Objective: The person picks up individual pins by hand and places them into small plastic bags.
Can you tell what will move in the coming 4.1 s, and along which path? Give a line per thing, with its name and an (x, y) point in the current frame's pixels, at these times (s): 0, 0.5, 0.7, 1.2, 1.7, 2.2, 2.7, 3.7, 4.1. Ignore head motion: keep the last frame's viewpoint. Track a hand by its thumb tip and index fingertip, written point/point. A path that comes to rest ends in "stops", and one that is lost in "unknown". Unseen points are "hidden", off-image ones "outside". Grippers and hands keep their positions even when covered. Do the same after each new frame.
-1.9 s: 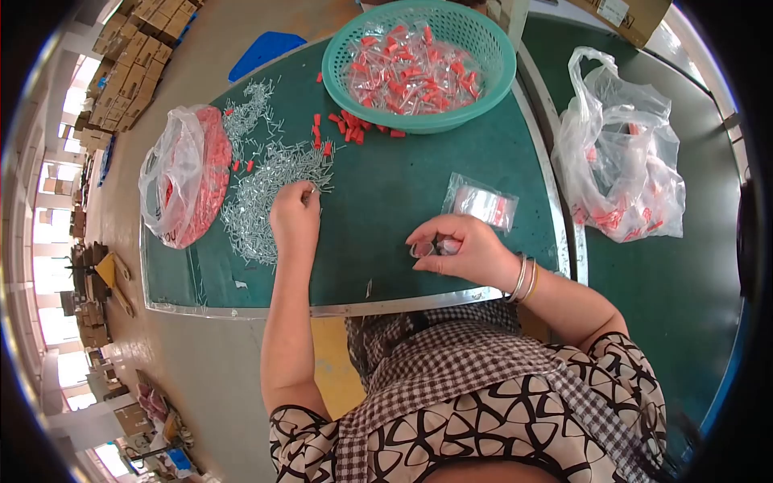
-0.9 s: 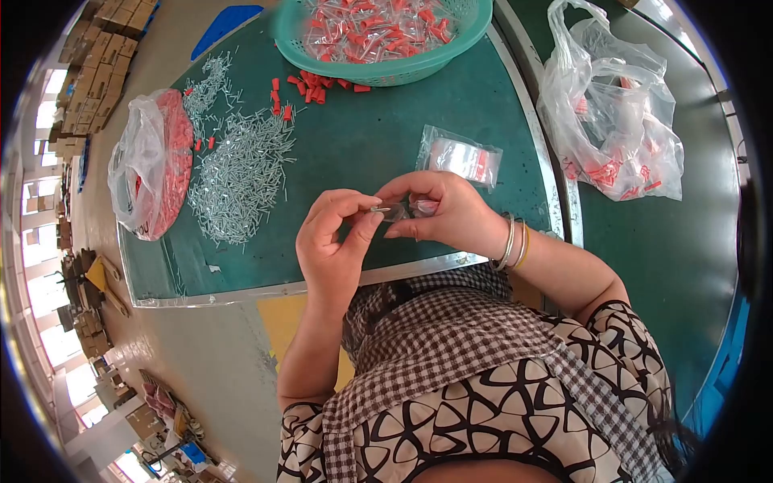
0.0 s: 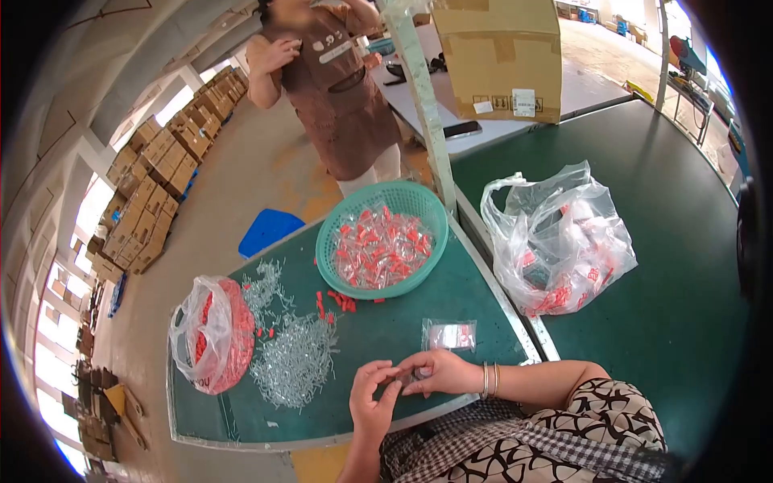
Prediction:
small clear zip bag: (406, 377) (407, 371) (406, 370) (407, 367) (411, 360) hidden hidden hidden hidden
bunch of empty small plastic bags: (423, 372) (424, 366) (424, 364) (426, 362) (427, 354) hidden hidden hidden hidden
left hand: (399, 382)/(397, 374) (363, 379)/(365, 374) (358, 378)/(360, 373) (329, 318)/(324, 315) (392, 360)/(394, 350) (356, 308)/(359, 311) (315, 365)/(314, 365) (285, 424)/(285, 421) (275, 422)/(277, 419)
right hand: (406, 394)/(395, 376) (407, 386)/(393, 368) (406, 385)/(393, 366) (408, 382)/(396, 363) (407, 372)/(399, 355) (420, 372)/(407, 355) (325, 377)/(329, 371) (278, 437)/(282, 432) (269, 426)/(275, 423)

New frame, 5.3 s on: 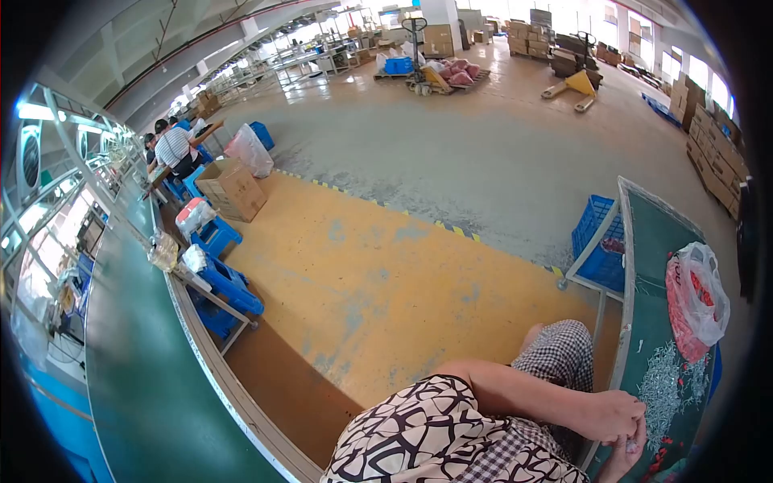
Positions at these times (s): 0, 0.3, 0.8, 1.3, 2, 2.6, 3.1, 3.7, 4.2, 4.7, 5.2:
small clear zip bag: hidden hidden hidden hidden hidden (636, 463) hidden hidden outside outside hidden
bunch of empty small plastic bags: hidden hidden hidden hidden hidden (627, 479) hidden hidden hidden hidden outside
left hand: (617, 440)/(618, 435) (639, 397)/(637, 402) (646, 264)/(643, 259) (620, 231)/(620, 225) (626, 286)/(626, 283) (635, 455)/(640, 457) unknown
right hand: (632, 428)/(629, 416) (635, 401)/(629, 399) (643, 258)/(642, 260) (623, 226)/(623, 238) (633, 269)/(627, 280) (634, 461)/(645, 456) unknown

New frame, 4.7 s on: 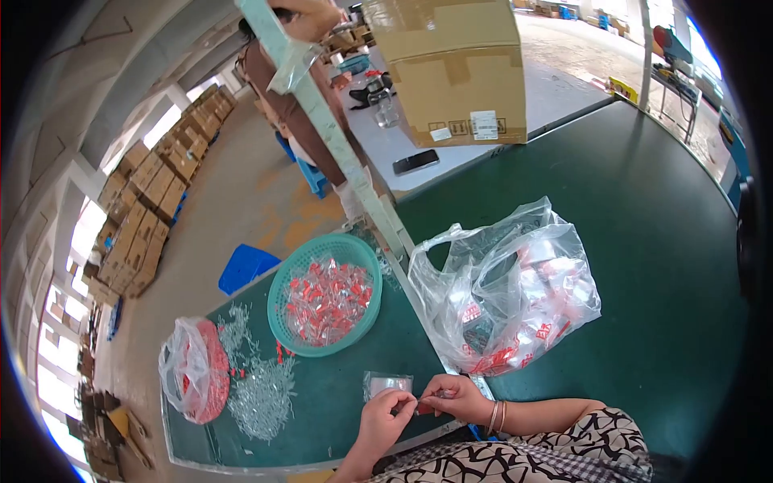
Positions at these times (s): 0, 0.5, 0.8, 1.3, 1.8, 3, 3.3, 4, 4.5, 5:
small clear zip bag: (422, 407) (316, 377) (277, 340) hidden hidden hidden hidden hidden hidden hidden
small clear zip bag: hidden hidden hidden (352, 425) hidden hidden hidden (309, 421) (318, 424) (323, 425)
bunch of empty small plastic bags: (444, 394) (447, 388) (431, 393) (367, 431) hidden hidden hidden hidden (340, 415) (340, 415)
left hand: (414, 405)/(410, 400) (301, 381)/(305, 382) (275, 353)/(275, 340) (358, 432)/(347, 422) (306, 422)/(309, 421) (273, 435)/(270, 437) (273, 435)/(268, 438) (300, 429)/(297, 419) (309, 424)/(308, 423) (317, 422)/(317, 414)
right hand: (426, 400)/(424, 399) (427, 391)/(424, 396) (421, 401)/(410, 398) (359, 427)/(340, 411) (348, 422)/(342, 415) (306, 406)/(310, 401) (295, 409)/(303, 406) (312, 415)/(314, 408) (325, 425)/(326, 424) (324, 422)/(324, 418)

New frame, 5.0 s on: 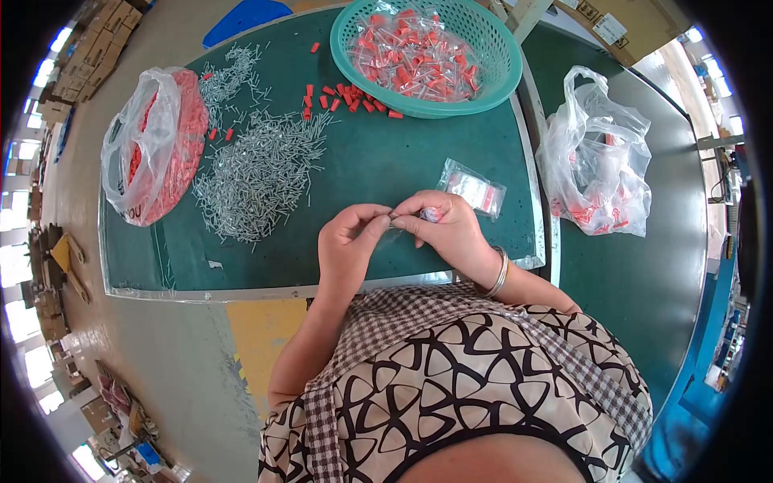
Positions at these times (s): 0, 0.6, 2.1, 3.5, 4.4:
small clear zip bag: (391, 227) (388, 219) (377, 218) (390, 221) (391, 212)
bunch of empty small plastic bags: (430, 214) (425, 212) (413, 227) (416, 216) (416, 207)
left hand: (382, 219)/(382, 206) (376, 215)/(380, 212) (367, 216)/(367, 217) (385, 234)/(396, 227) (308, 190)/(301, 188)
right hand: (398, 222)/(394, 214) (394, 213)/(393, 219) (391, 237)/(379, 199) (393, 251)/(377, 217) (392, 234)/(379, 204)

